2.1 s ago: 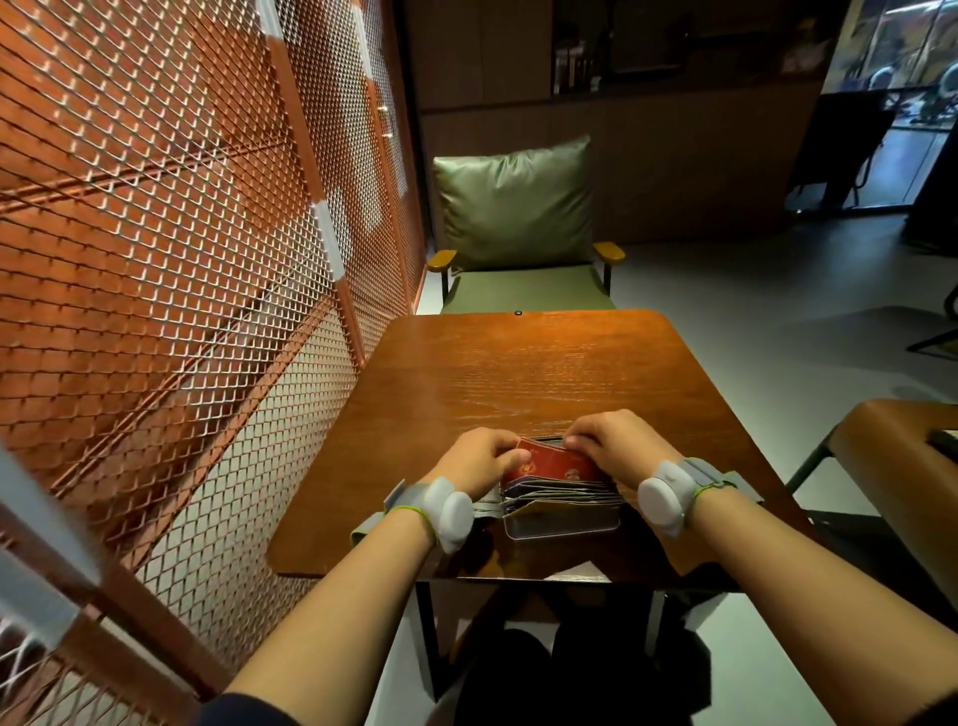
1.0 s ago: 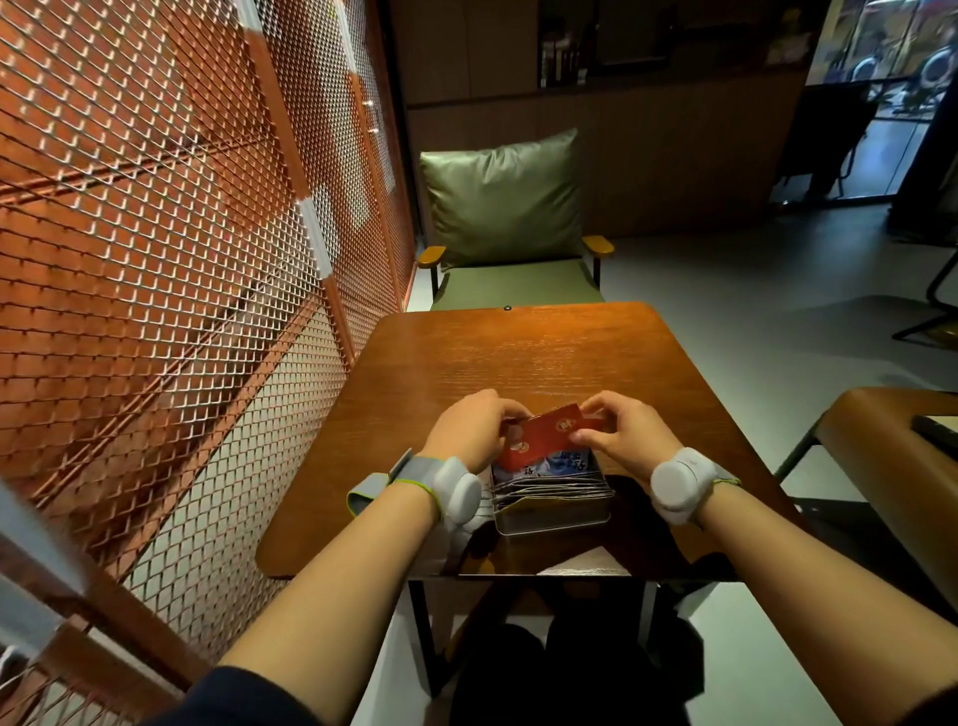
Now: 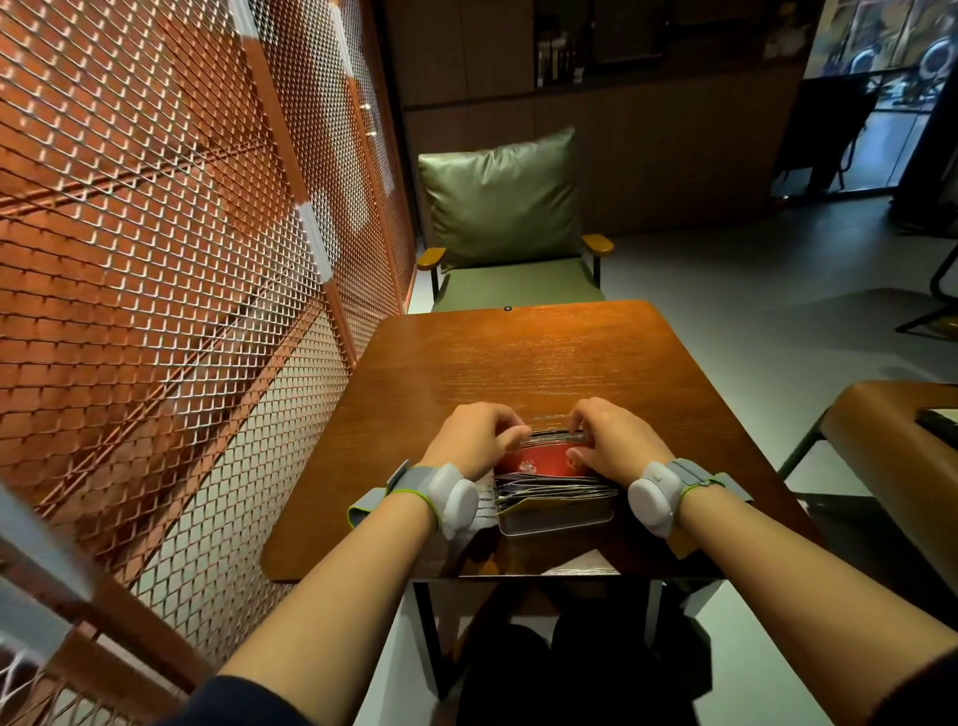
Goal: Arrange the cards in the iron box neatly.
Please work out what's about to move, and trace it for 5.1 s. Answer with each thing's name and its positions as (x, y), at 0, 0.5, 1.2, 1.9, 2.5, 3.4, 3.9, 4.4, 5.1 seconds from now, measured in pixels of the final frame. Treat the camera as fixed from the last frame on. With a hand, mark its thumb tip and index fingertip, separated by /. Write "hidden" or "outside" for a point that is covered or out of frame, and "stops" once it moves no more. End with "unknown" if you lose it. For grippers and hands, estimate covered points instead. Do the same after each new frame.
multicolored checkered card: hidden hidden (540, 458) (543, 459) (557, 422) (551, 463) (549, 460) (554, 467) (554, 467)
blue card with white figure: hidden hidden hidden hidden hidden hidden hidden (555, 468) (551, 416)
left hand: (530, 427)/(527, 435) (517, 453)/(513, 455) (511, 458)/(509, 446) (509, 469)/(503, 458) (516, 408)/(516, 437) (519, 430)/(519, 427) (554, 465)/(537, 477) (548, 433)/(523, 472) (525, 434)/(520, 426)
right hand: (562, 450)/(566, 430) (547, 446)/(547, 452) (567, 446)/(561, 443) (575, 446)/(575, 436) (586, 418)/(580, 402) (583, 442)/(582, 441) (555, 458)/(559, 458) (578, 456)/(566, 453) (585, 433)/(579, 427)

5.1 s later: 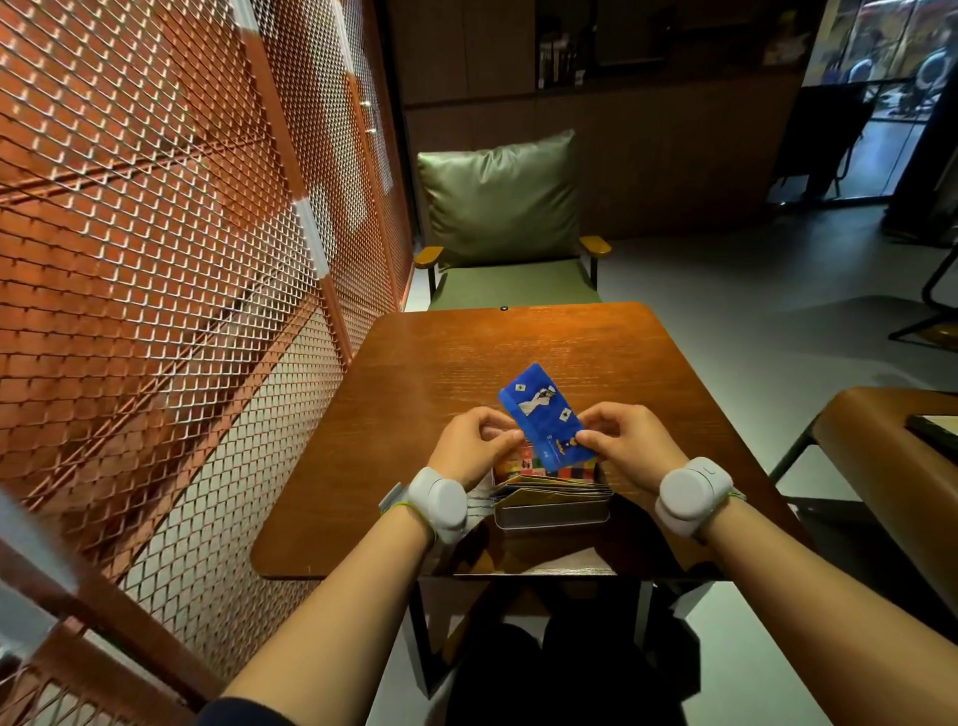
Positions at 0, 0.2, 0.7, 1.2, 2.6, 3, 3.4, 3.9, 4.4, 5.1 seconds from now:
blue card with white figure: (545, 416) (550, 448) (558, 463) (551, 455) hidden hidden hidden hidden hidden hidden
light blue picture card: hidden hidden hidden hidden hidden hidden hidden (550, 443) (552, 433) (548, 471)
left hand: (519, 433)/(513, 425) (505, 449)/(510, 418) (540, 456)/(537, 465) (537, 438)/(523, 467) (516, 453)/(522, 438) (527, 431)/(527, 437) (545, 463)/(542, 475) (506, 415)/(522, 452) (531, 454)/(529, 450) (532, 484)/(531, 473)
right hand: (579, 434)/(572, 428) (589, 427)/(573, 424) (570, 448)/(570, 438) (559, 470)/(558, 461) (583, 449)/(578, 443) (580, 452)/(586, 448) (547, 484)/(548, 476) (577, 440)/(572, 437) (579, 434)/(572, 427) (552, 462)/(557, 458)

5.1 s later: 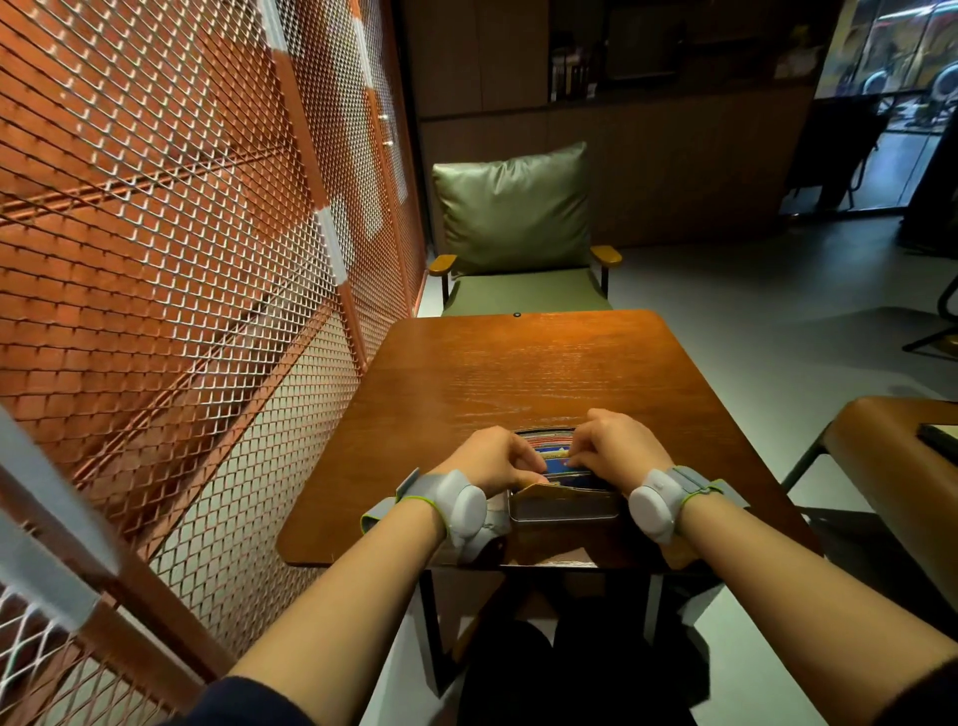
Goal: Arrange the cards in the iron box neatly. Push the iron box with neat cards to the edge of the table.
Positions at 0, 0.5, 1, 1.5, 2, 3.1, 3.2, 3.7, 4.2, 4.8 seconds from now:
rectangular metal card box: (563, 493) (563, 493) (563, 493) (563, 493) (563, 493) (561, 494) (562, 492) (566, 459) (543, 447) (424, 414)
yellow card with blue emblem: (551, 493) (551, 493) (551, 493) (566, 419) (557, 418) (551, 478) (556, 471) (554, 435) (538, 420) (422, 400)
left hand: (545, 480)/(544, 470) (533, 447)/(538, 443) (557, 421)/(556, 433) (543, 421)/(541, 415) (539, 406)/(518, 396) (555, 466)/(544, 420) (550, 462)/(543, 422) (539, 442)/(514, 418) (536, 431)/(491, 414) (409, 402)/(381, 389)
right hand: (564, 460)/(568, 456) (592, 437)/(589, 434) (590, 457)/(591, 455) (623, 405)/(613, 406) (581, 434)/(572, 412) (564, 482)/(556, 414) (563, 471)/(554, 417) (566, 444)/(605, 403) (559, 457)/(561, 459) (441, 418)/(444, 428)

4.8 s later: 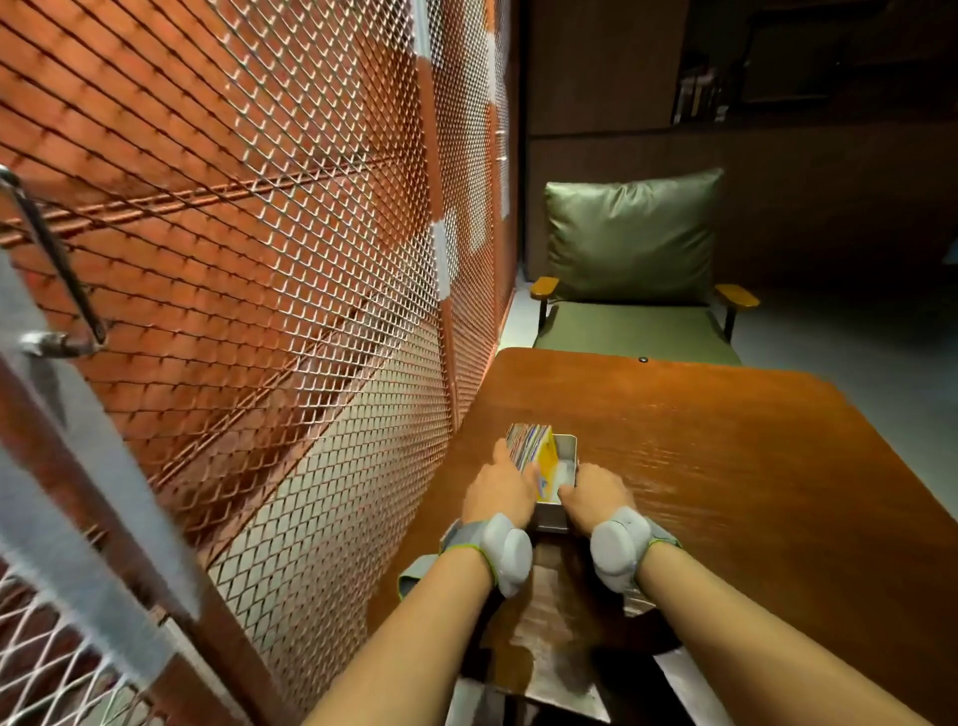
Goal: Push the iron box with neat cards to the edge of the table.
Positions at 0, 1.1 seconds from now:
rectangular metal card box: (549, 481) (513, 445)
yellow card with blue emblem: (546, 461) (513, 444)
left hand: (532, 462)/(496, 437) (520, 404)/(466, 392)
right hand: (567, 486)/(569, 499) (550, 443)/(564, 432)

